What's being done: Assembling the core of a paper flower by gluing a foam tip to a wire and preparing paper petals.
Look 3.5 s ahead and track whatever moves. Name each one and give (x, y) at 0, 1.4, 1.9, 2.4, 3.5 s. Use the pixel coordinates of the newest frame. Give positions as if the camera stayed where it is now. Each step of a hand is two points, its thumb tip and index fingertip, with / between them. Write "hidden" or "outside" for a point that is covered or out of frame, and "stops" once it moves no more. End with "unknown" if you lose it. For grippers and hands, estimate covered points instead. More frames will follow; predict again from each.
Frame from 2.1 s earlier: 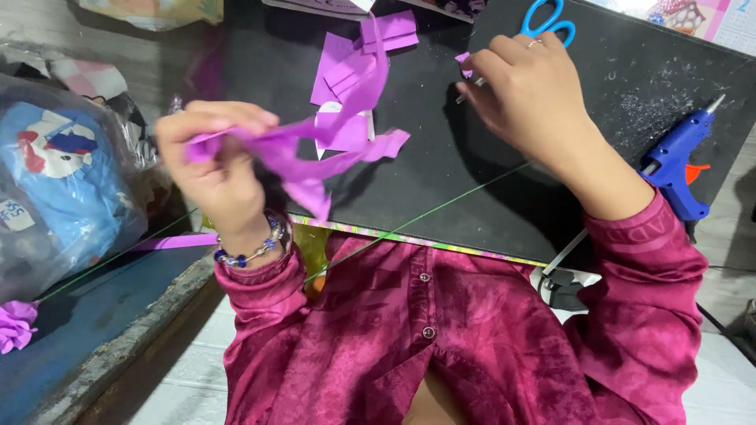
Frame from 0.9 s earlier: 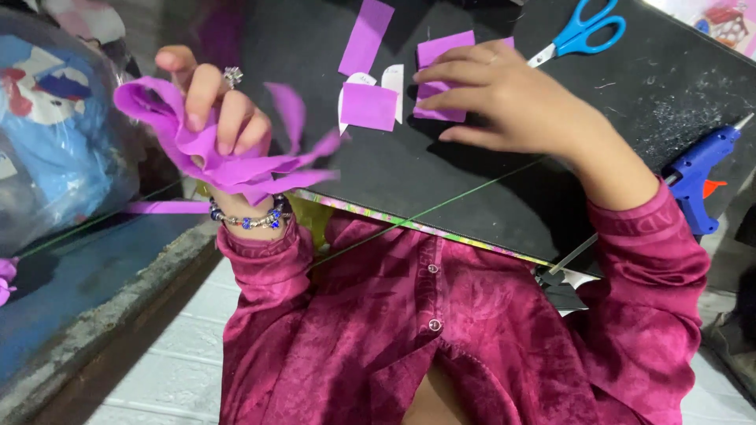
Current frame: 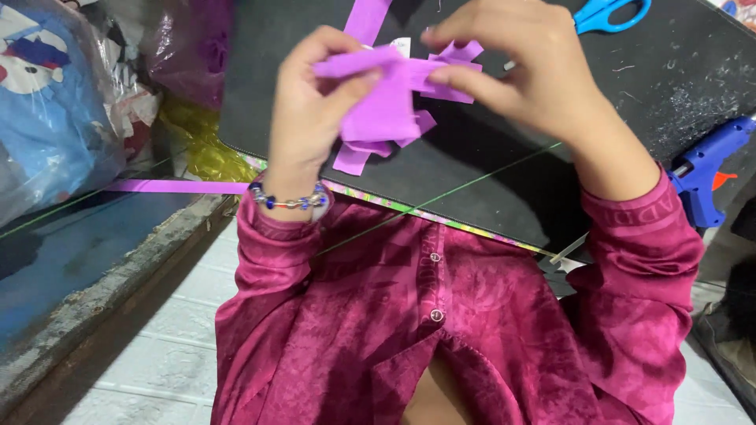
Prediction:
long purple crepe paper strip: (380, 100) (420, 37) (405, 37) (415, 31) (424, 7)
left hand: (377, 82)/(364, 57) outside (358, 6)/outside (331, 2)/outside outside
right hand: (434, 72)/(433, 40) (467, 39)/(476, 16) (442, 23)/(444, 10) unknown

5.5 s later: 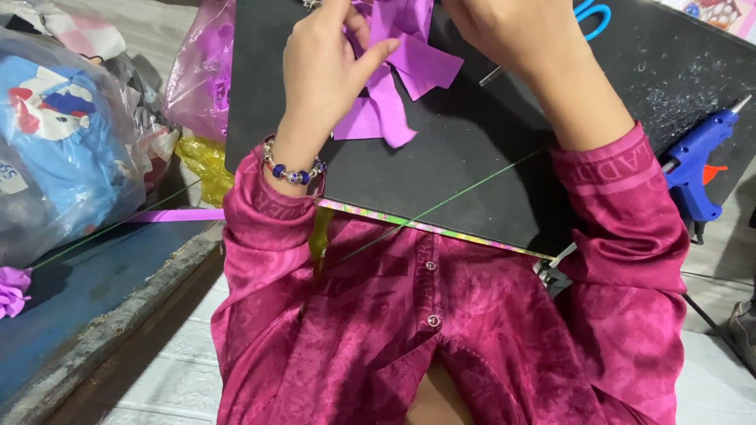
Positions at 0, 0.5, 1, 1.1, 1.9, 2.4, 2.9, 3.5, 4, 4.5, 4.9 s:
long purple crepe paper strip: (399, 47) (394, 43) (400, 49) (383, 83) stops
white handwritten note: hidden hidden hidden (385, 25) (360, 18) (384, 24) stops
green wire with white foam tip: (461, 192) (461, 192) (461, 192) (461, 192) (461, 192) (461, 192) (461, 192) (461, 192) (461, 192) (467, 164) (448, 170)
purple paper petal: hidden hidden hidden hidden hidden hidden hidden outside outside outside (677, 74)
left hand: (389, 42)/(363, 17) (331, 25)/outside (368, 10)/(380, 0) (380, 33)/(396, 20) (286, 228)/(297, 229) (342, 216)/(339, 223) (316, 173)/(312, 179) (343, 243)/(331, 247) (414, 292)/(424, 292) (632, 107)/(636, 87) (593, 103)/(593, 114)

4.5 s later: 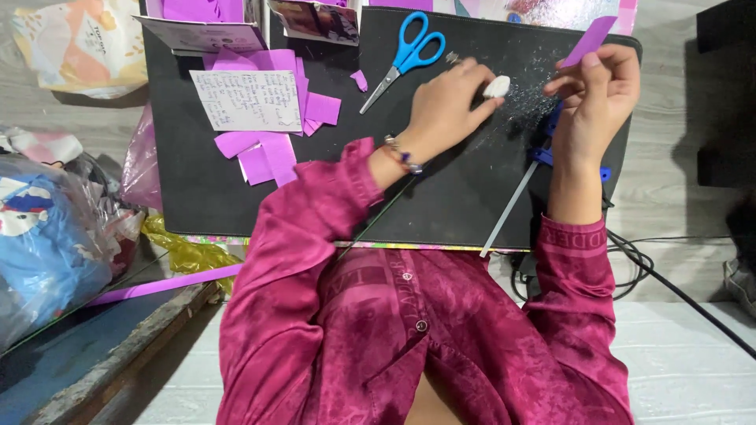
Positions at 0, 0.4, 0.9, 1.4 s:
green wire with white foam tip: (408, 183) (390, 192) (394, 203) (396, 204)
purple paper petal: (588, 41) (503, 70) (480, 107) (483, 109)
left hand: (494, 102)/(490, 86) (449, 109)/(460, 116) (434, 109)/(453, 121) (436, 116)/(453, 107)
right hand: (592, 56)/(593, 54) (518, 81)/(520, 75) (501, 102)/(508, 95) (496, 112)/(506, 102)

